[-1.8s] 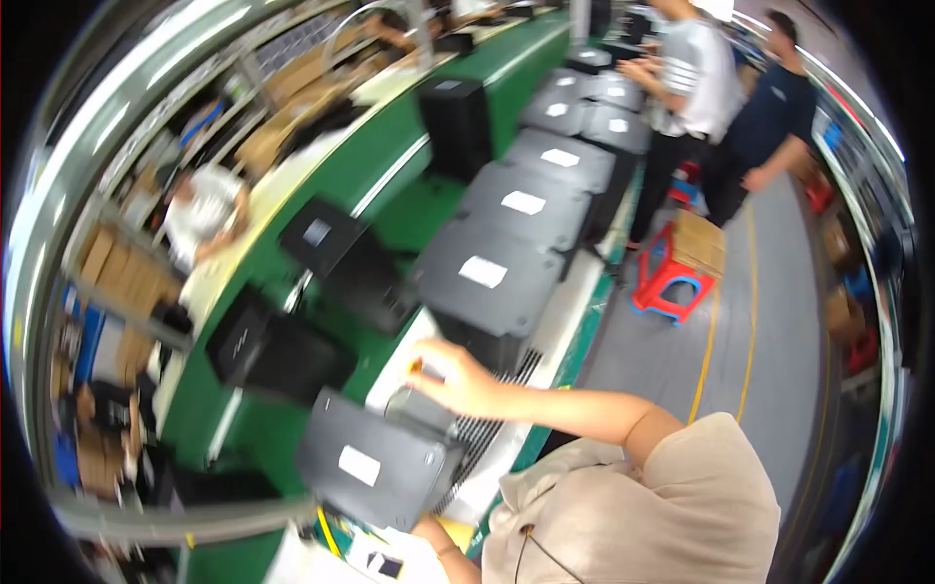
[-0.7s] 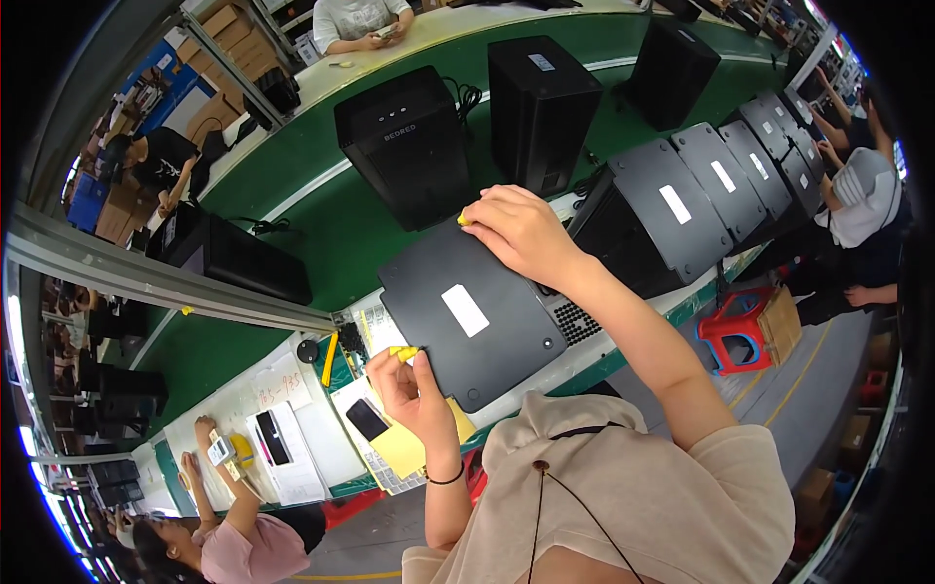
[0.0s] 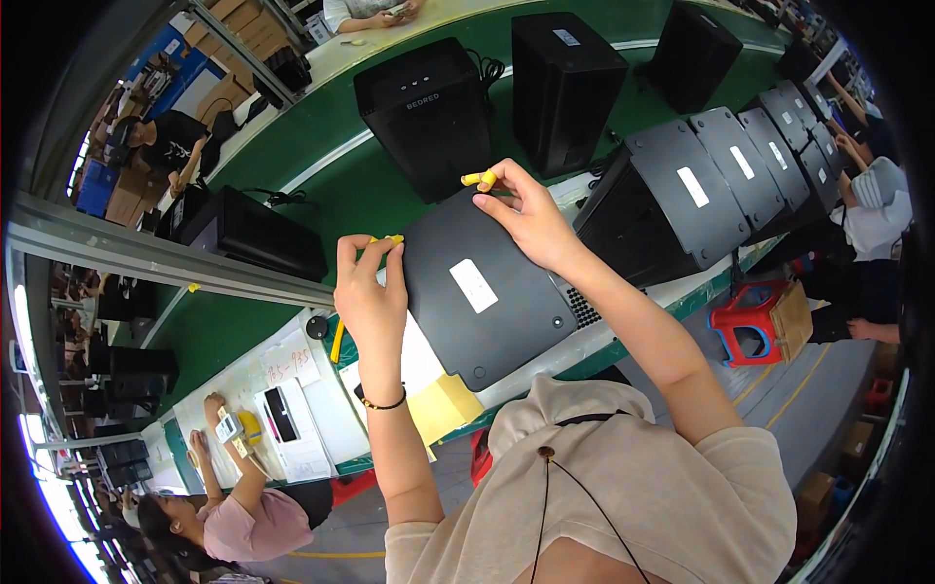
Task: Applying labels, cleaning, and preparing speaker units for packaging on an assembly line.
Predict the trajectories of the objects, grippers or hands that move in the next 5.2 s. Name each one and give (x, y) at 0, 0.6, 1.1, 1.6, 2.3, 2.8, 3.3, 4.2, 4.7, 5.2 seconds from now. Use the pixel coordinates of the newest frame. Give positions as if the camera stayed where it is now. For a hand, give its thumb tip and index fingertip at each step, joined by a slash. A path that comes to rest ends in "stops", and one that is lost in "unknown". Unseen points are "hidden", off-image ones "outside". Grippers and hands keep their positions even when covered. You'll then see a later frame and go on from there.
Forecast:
black speaker unit: (479, 289) (479, 289) (479, 289) (479, 289) (452, 273) (355, 171) (343, 148) (370, 156) stops
black speaker unit: (425, 117) (425, 117) (425, 117) (425, 117) (425, 117) (425, 117) (425, 117) (514, 161) (560, 296) (415, 331)
left hand: (395, 248)/(390, 249) (396, 364)/(366, 351) (459, 380)/(397, 357) (472, 373)/(449, 365) (441, 347)/(386, 322) (316, 216)/(283, 205) (309, 178)/(288, 167) (487, 229)/(499, 222) (546, 296)/(547, 271) (405, 376)/(396, 360)
right hand: (477, 200)/(485, 193) (571, 319)/(573, 305) (567, 346)/(571, 323) (564, 345)/(565, 320) (464, 231)/(453, 223) (359, 127)/(358, 132) (345, 111)/(353, 117) (473, 73)/(514, 102) (574, 266)/(617, 285) (598, 225)/(557, 221)

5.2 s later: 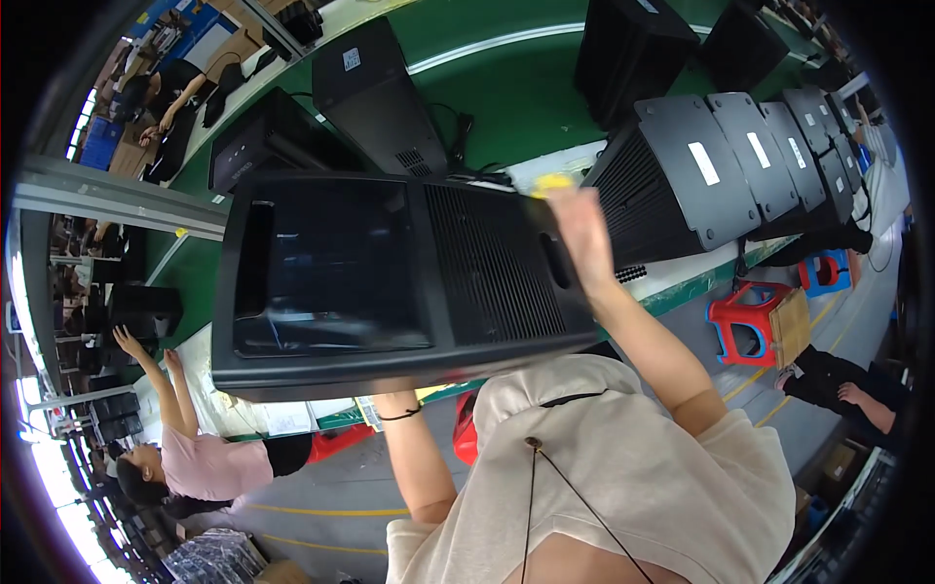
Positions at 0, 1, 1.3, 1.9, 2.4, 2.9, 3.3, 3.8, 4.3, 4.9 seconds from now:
black speaker unit: (402, 285) (556, 298) (531, 302) (519, 294) (491, 295) stops
left hand: (392, 333)/(383, 316) (458, 288)/(457, 268) (460, 319)/(451, 300) (459, 322)/(456, 307) (454, 303)/(441, 297) (397, 276)/(392, 281) (414, 234)/(403, 234) (424, 243)/(424, 238) (415, 364)/(376, 338) (450, 401)/(419, 378)
right hand: (602, 194)/(559, 185) (582, 269)/(583, 253) (584, 271)/(580, 259) (567, 242)/(569, 234) (531, 202)/(535, 191) (537, 215)/(544, 205) (516, 200)/(521, 180) (518, 201)/(522, 176) (577, 337)/(587, 327) (572, 389)/(584, 370)

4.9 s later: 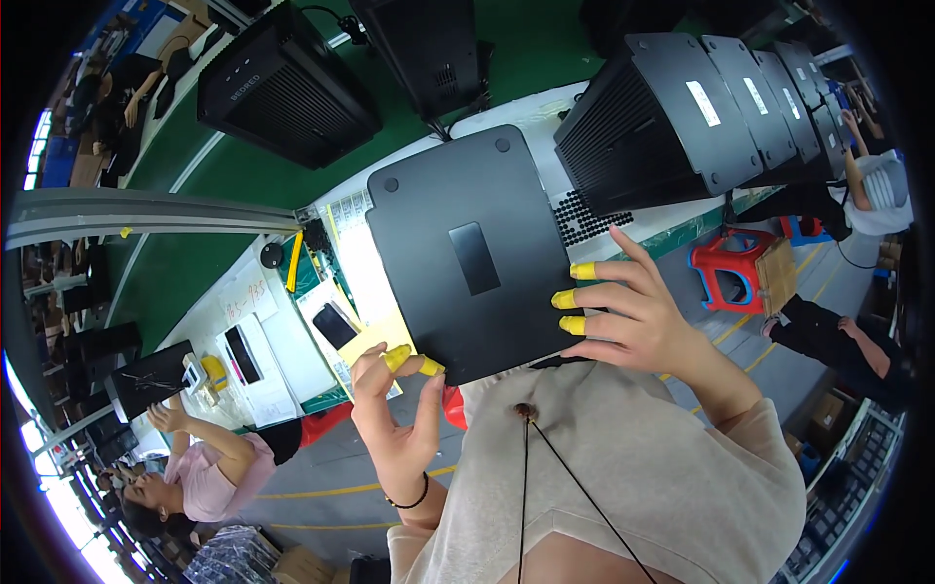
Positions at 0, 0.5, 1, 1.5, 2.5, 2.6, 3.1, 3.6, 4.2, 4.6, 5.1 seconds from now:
yellow label backing sheet: (374, 342) (374, 342) (374, 342) (372, 345) (471, 424) (439, 374) (415, 436) (524, 457) (492, 411) (478, 407) (413, 576)
silver printed label: hidden hidden hidden hidden hidden hidden hidden hidden (526, 364) (493, 349) (489, 262)
left hand: (436, 380)/(397, 360) (446, 375)/(439, 374) (351, 363)/(332, 369) (364, 366)/(356, 373) (493, 437)/(431, 380) (462, 409)/(416, 361) (473, 461)/(368, 382) (456, 464)/(415, 421) (473, 407)/(465, 379) (434, 376)/(436, 357) (351, 475)/(362, 448)
right hand: (572, 354)/(585, 332) (569, 355)/(573, 328) (555, 325)/(567, 231) (554, 314)/(571, 223) (533, 405)/(516, 387) (505, 360)/(498, 298) (480, 412)/(457, 347) (530, 441)/(524, 398) (535, 363)/(532, 342) (528, 339)/(521, 340) (491, 252)/(470, 208)

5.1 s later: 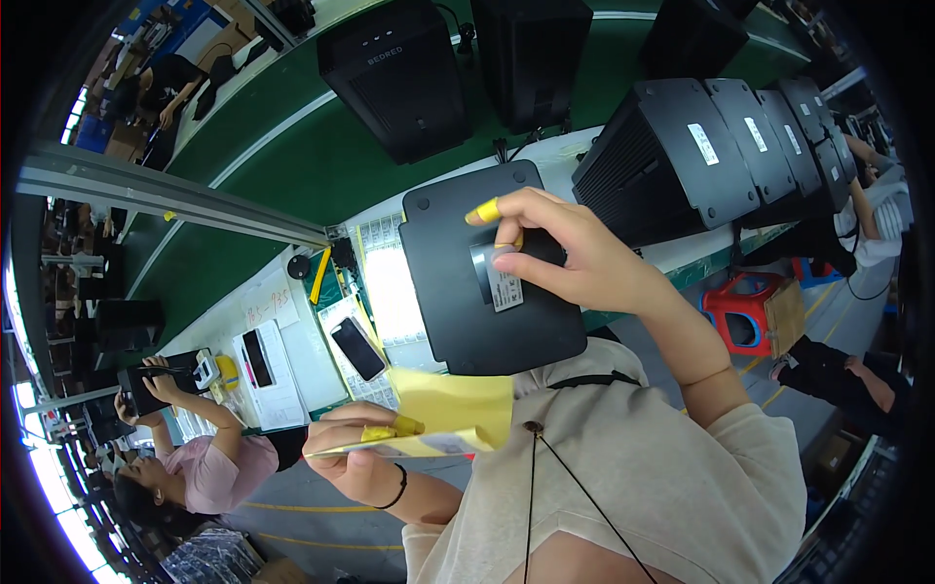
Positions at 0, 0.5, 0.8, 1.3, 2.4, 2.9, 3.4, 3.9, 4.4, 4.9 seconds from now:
black speaker unit: (491, 272) (491, 272) (491, 272) (491, 272) (494, 269) (424, 254) (311, 135) (302, 107) (319, 93) (319, 93)
black speaker unit: (394, 80) (394, 80) (394, 80) (394, 80) (394, 80) (394, 80) (394, 80) (394, 80) (440, 11) (452, 51)
yellow label backing sheet: (435, 416) (437, 434) (436, 432) (434, 424) (463, 392) (435, 397) (404, 408) (373, 316) (396, 299) (380, 305)
silver printed label: (504, 279) (491, 273) (493, 273) (492, 274) (483, 271) (387, 238) (291, 117) (274, 84) (285, 57) (285, 57)
left hand: (362, 454)/(374, 435) (346, 468)/(366, 453) (343, 464)/(366, 448) (341, 453)/(364, 438) (317, 374)/(317, 359) (310, 389)/(320, 379) (336, 430)/(345, 415) (329, 336)/(334, 322) (381, 314)/(351, 312) (427, 179)/(450, 179)
right hand: (506, 269)/(491, 230) (489, 262)/(474, 220) (490, 264)/(476, 222) (490, 269)/(479, 237) (518, 246)/(533, 176) (403, 191)/(407, 142) (312, 72)/(328, 53) (302, 68)/(327, 48) outside (518, 48)/(536, 37)

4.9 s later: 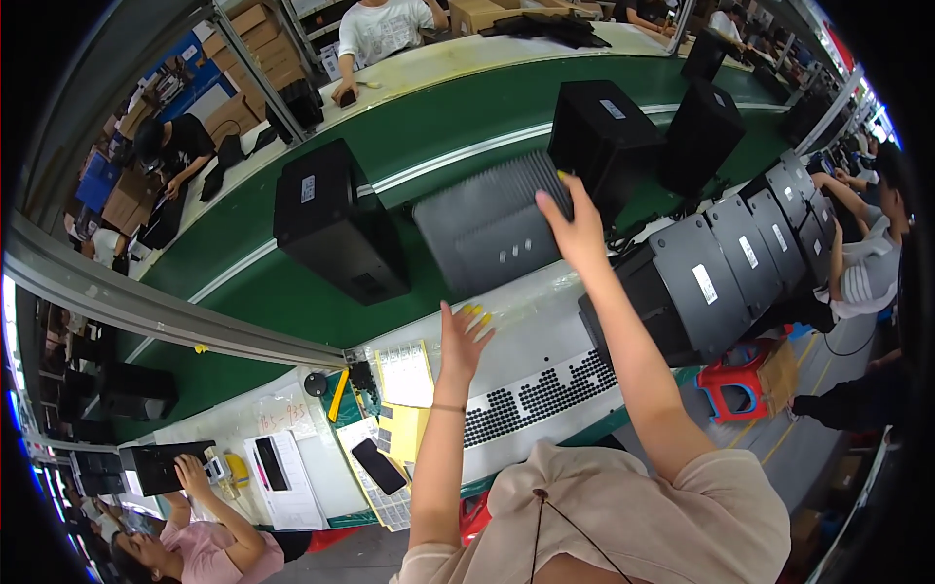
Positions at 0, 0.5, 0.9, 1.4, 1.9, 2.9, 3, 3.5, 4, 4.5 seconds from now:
black speaker unit: (494, 226) (521, 314) (542, 298) (566, 351) (547, 333) (542, 401) stops
yellow label backing sheet: (403, 434) (403, 434) (403, 434) (403, 434) (399, 431) (451, 539) (461, 558) (485, 545) (500, 541) (500, 533)
silver printed label: hidden hidden hidden hidden hidden hidden (480, 563) (508, 539) (524, 545) (553, 414)
left hand: (445, 313)/(464, 309) (459, 351)/(474, 344) (537, 407)/(459, 350) (515, 457)/(477, 415) (391, 439)/(391, 444) (486, 551)/(456, 559) (510, 574)/(441, 566) (491, 537)/(484, 534) (458, 520)/(462, 524) (444, 524)/(448, 530)
right hand: (540, 197)/(554, 178) (593, 343)/(579, 337) (552, 333)/(538, 307) (591, 332)/(577, 325) (594, 344)/(581, 341) (504, 530)/(497, 512) (503, 535)/(497, 518) (503, 528)/(502, 515) (542, 520)/(543, 524) (550, 387)/(531, 363)

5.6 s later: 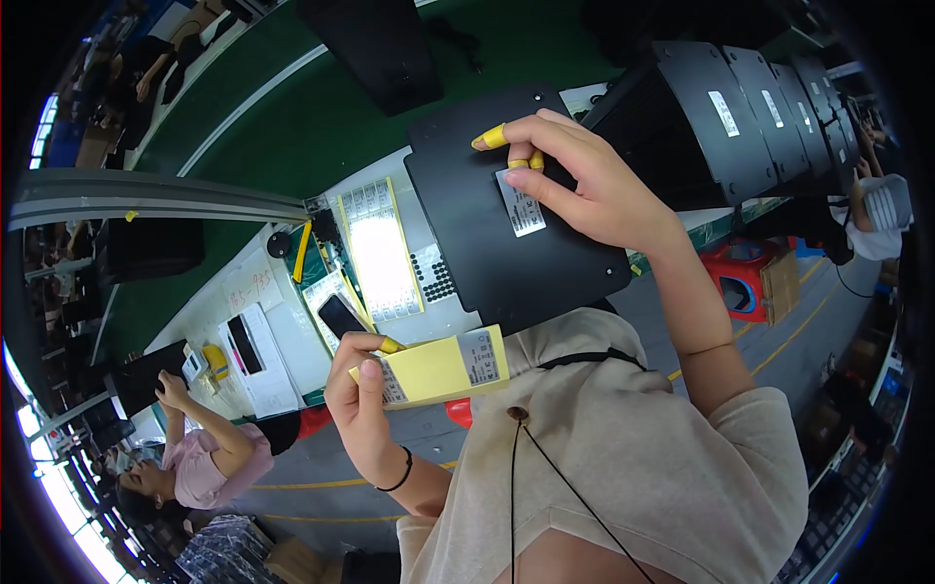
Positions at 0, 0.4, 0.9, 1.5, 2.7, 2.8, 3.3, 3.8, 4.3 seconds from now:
yellow label backing sheet: (435, 369) (361, 303) (355, 308) stops
left hand: (368, 359)/(388, 362) (305, 310)/(321, 304) (436, 286)/(429, 275) (455, 272)/(450, 261) (417, 172)/(406, 169) (417, 157)/(407, 152) (418, 135)/(416, 132) (417, 253)/(403, 224) (466, 345)/(455, 319)
right hand: (515, 184)/(501, 152) (518, 129)/(503, 99) (582, 223)/(575, 210) (576, 217)/(572, 208) (543, 106)/(550, 87) (531, 100)/(537, 80) (528, 98)/(535, 75) (606, 219)/(612, 207) (610, 300)/(621, 280)

